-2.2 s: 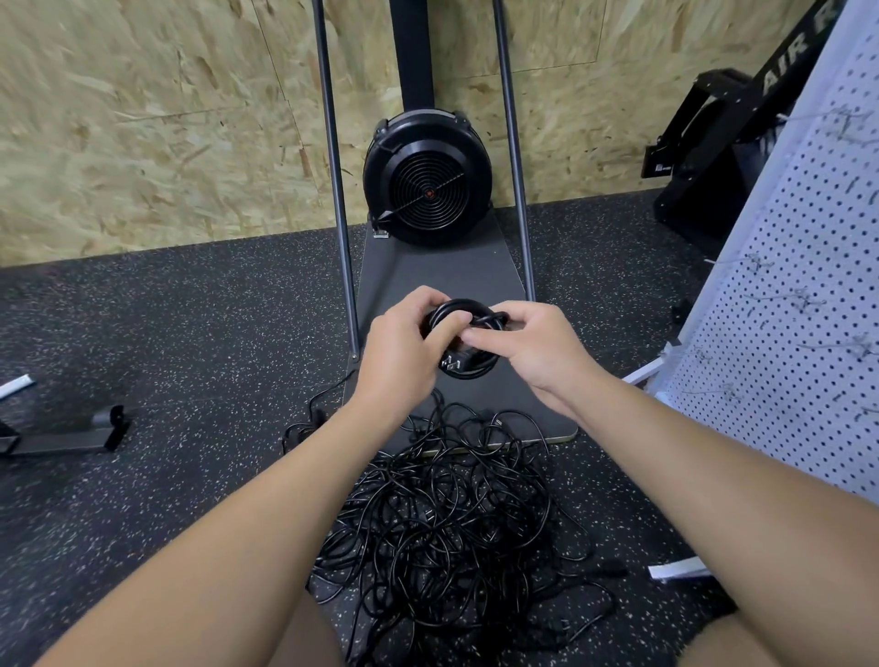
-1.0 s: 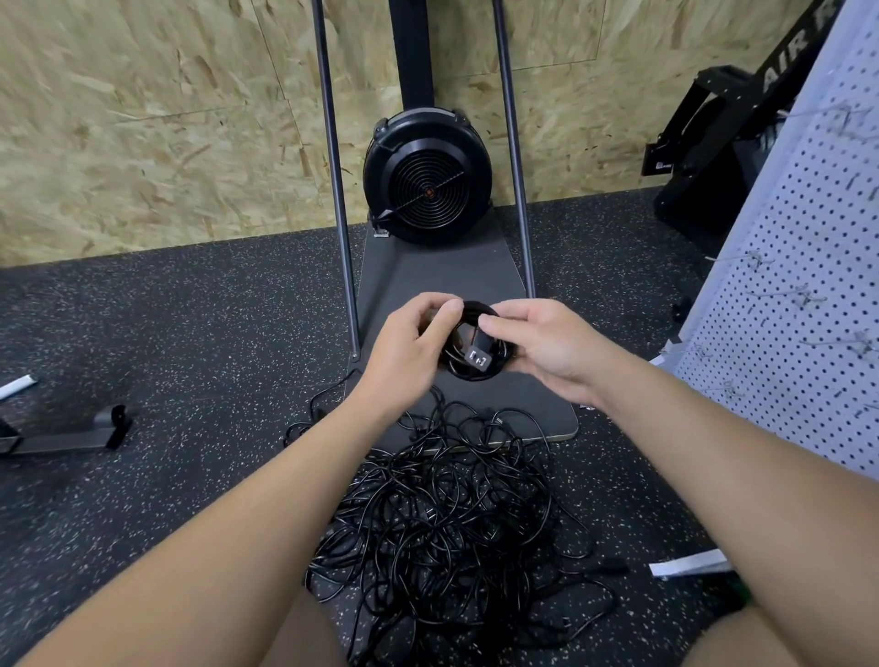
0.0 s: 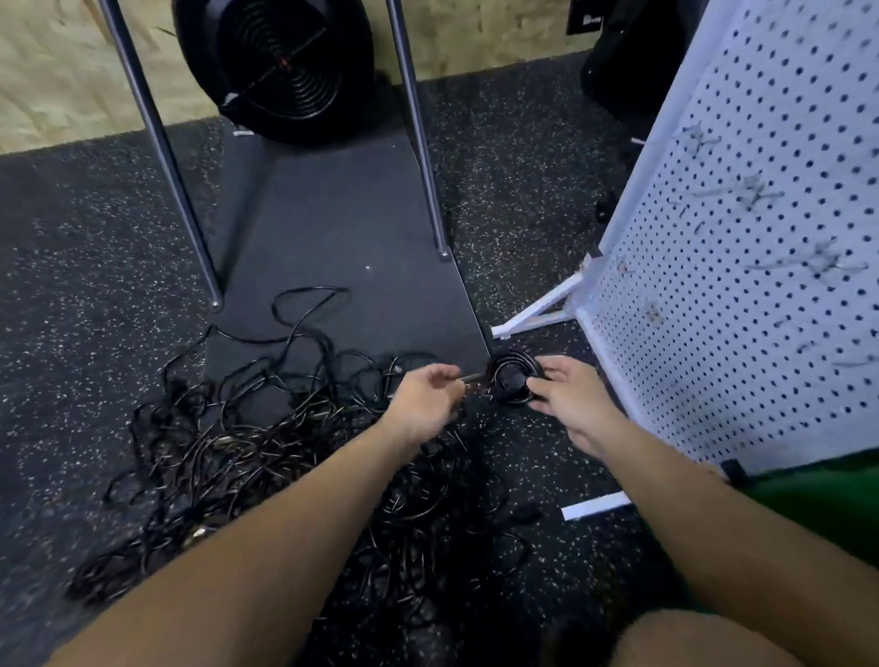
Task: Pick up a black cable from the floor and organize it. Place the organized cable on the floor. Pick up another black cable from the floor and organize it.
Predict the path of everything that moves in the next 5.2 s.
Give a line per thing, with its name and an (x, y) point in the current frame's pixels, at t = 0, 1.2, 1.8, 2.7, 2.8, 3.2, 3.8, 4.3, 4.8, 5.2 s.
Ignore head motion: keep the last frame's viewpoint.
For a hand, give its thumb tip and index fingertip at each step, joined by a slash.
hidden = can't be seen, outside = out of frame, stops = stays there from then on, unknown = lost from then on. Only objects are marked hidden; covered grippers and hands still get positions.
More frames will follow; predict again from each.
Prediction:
black power cable: (512, 377) (510, 397) stops
black power cable: hidden (425, 413) (365, 380) (245, 314) (256, 305) (211, 320) (165, 319) (240, 284) (264, 299) (310, 314)
left hand: (463, 384)/(463, 377) (410, 425)/(420, 405) (326, 401)/(319, 391) (221, 454)/(226, 441) (232, 434)/(218, 431) (213, 334)/(214, 340) (191, 351)/(177, 345) (128, 316)/(138, 325) (82, 297)/(167, 325) (134, 377)/(140, 374)
right hand: (530, 384)/(531, 368) (443, 421)/(433, 410) (358, 333)/(339, 318) (340, 112)/(306, 69) (363, 119)/(334, 75) (249, 314)/(278, 320) (190, 250)/(221, 288) (370, 178)/(360, 237) (372, 155)/(363, 214) (354, 136)/(335, 198)

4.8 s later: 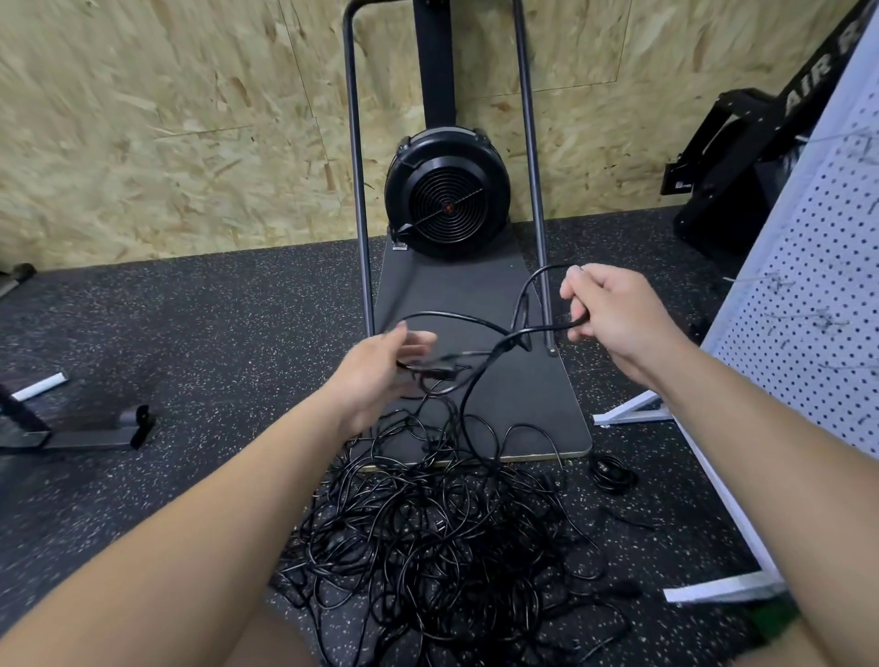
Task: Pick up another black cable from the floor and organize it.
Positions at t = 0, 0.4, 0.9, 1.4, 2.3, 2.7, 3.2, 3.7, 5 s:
black power cable: (497, 341) (520, 353) (514, 372) (495, 362) (486, 354) (512, 355) (496, 382) (504, 371) (488, 350)
left hand: (403, 329)/(433, 351) (401, 380)/(399, 380) (478, 365)/(490, 343) (439, 328)/(431, 353) (392, 372)/(411, 372) (324, 384)/(332, 381) (394, 370)/(395, 381) (499, 432)/(511, 419) (500, 406)/(510, 399)
right hand: (575, 274)/(565, 302) (574, 265)/(557, 292) (515, 280)/(499, 312) (545, 299)/(574, 314) (602, 267)/(592, 284) (663, 229)/(652, 248) (568, 265)/(558, 283) (539, 234)/(524, 249) (504, 265)/(490, 271)

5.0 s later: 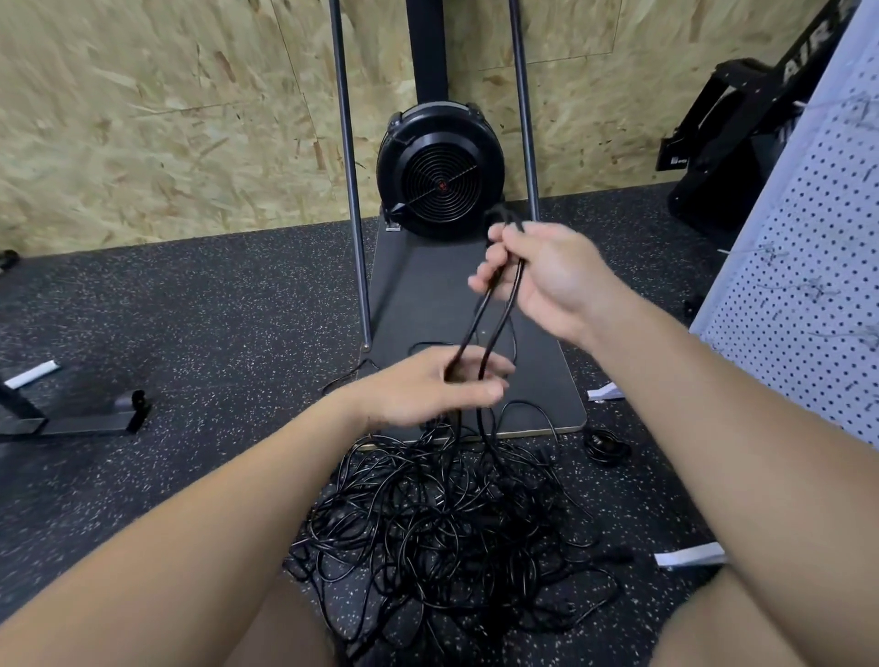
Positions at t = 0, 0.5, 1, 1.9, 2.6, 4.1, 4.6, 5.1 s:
black power cable: (486, 323) (473, 359) (475, 355) (483, 343) (486, 317) (480, 322) (470, 302) (444, 303)
left hand: (499, 378)/(509, 371) (480, 310)/(492, 338) (458, 290)/(483, 340) (496, 377)/(486, 353) (472, 313)/(464, 343) (463, 292)/(475, 318) (453, 266)/(457, 293) (434, 268)/(448, 277)
right hand: (501, 237)/(487, 243) (492, 328)/(492, 340) (459, 334)/(452, 333) (502, 271)/(500, 269) (479, 329)/(472, 332) (482, 331)/(485, 334) (492, 312)/(490, 307) (486, 313)/(482, 339)

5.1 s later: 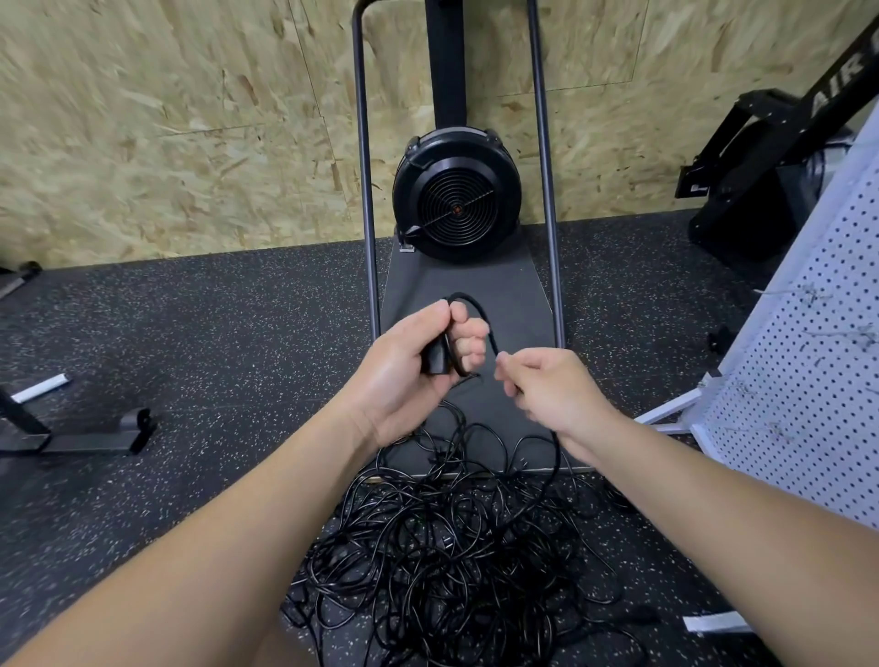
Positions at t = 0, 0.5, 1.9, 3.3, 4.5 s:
black power cable: (460, 344) (438, 353) (446, 321) (462, 356) (407, 335)
left hand: (452, 309)/(467, 320) (439, 315)/(449, 301) (422, 289)/(435, 310) (458, 313)/(462, 352) (390, 274)/(409, 297)
right hand: (504, 354)/(499, 382) (465, 420)/(456, 379) (532, 360)/(529, 363) (491, 331)/(488, 315) (446, 386)/(437, 394)

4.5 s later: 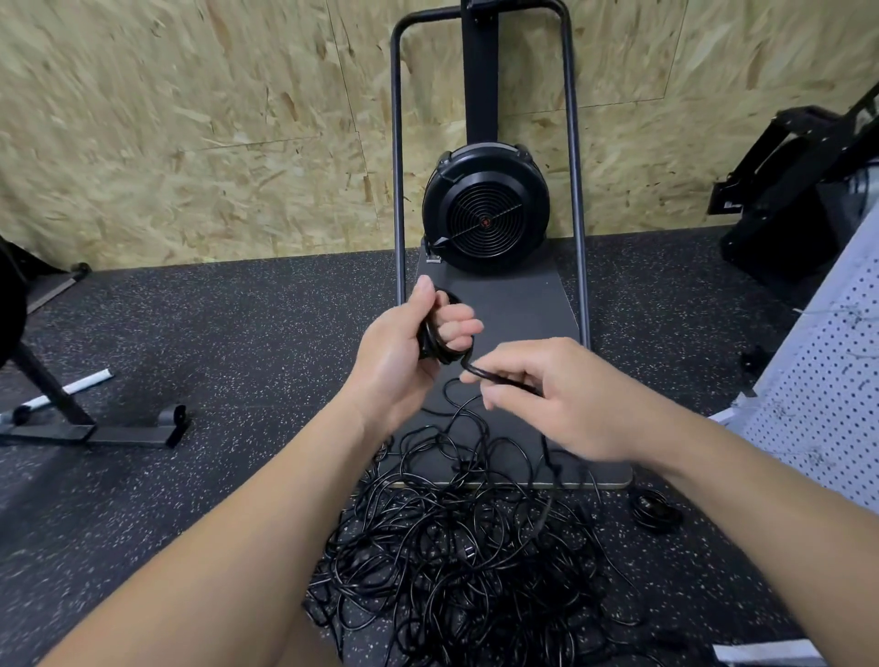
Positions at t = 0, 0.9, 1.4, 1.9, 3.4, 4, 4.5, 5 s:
black power cable: (448, 341) (482, 361) (455, 327) (426, 333) (434, 332) (487, 381) (509, 384) (465, 360)
left hand: (433, 283)/(449, 305) (478, 315)/(491, 346) (423, 279)/(445, 301) (400, 282)/(426, 294) (387, 276)/(419, 309) (483, 348)/(450, 385) (516, 383)/(504, 404) (457, 337)/(454, 353)
right hand: (485, 391)/(476, 399) (500, 411)/(499, 350) (525, 394)/(531, 402) (483, 405)/(515, 428) (576, 356)/(575, 386) (572, 353)/(554, 361) (536, 346)/(523, 362) (543, 342)/(497, 399)

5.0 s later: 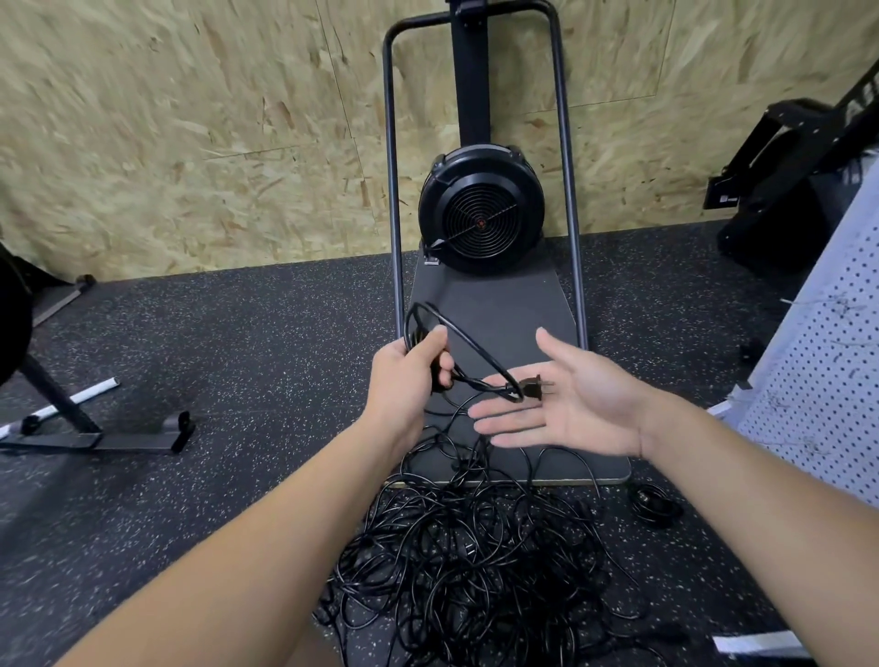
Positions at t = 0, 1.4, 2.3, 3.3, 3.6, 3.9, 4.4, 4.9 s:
black power cable: (453, 358) (449, 376) (467, 366) (419, 355) (469, 374) (496, 385) (457, 344) (395, 335)
left hand: (445, 335)/(443, 351) (452, 363)/(443, 384) (456, 314)/(484, 349) (417, 313)/(431, 324) (478, 345)/(491, 387) (497, 342)/(506, 389) (444, 315)/(460, 320) (382, 298)/(398, 296)
right hand: (528, 338)/(486, 395) (497, 329)/(485, 363) (473, 437)/(486, 356) (490, 388)/(490, 408) (480, 362)/(503, 353) (494, 362)/(517, 337) (511, 394)/(521, 390) (497, 407)/(494, 422)

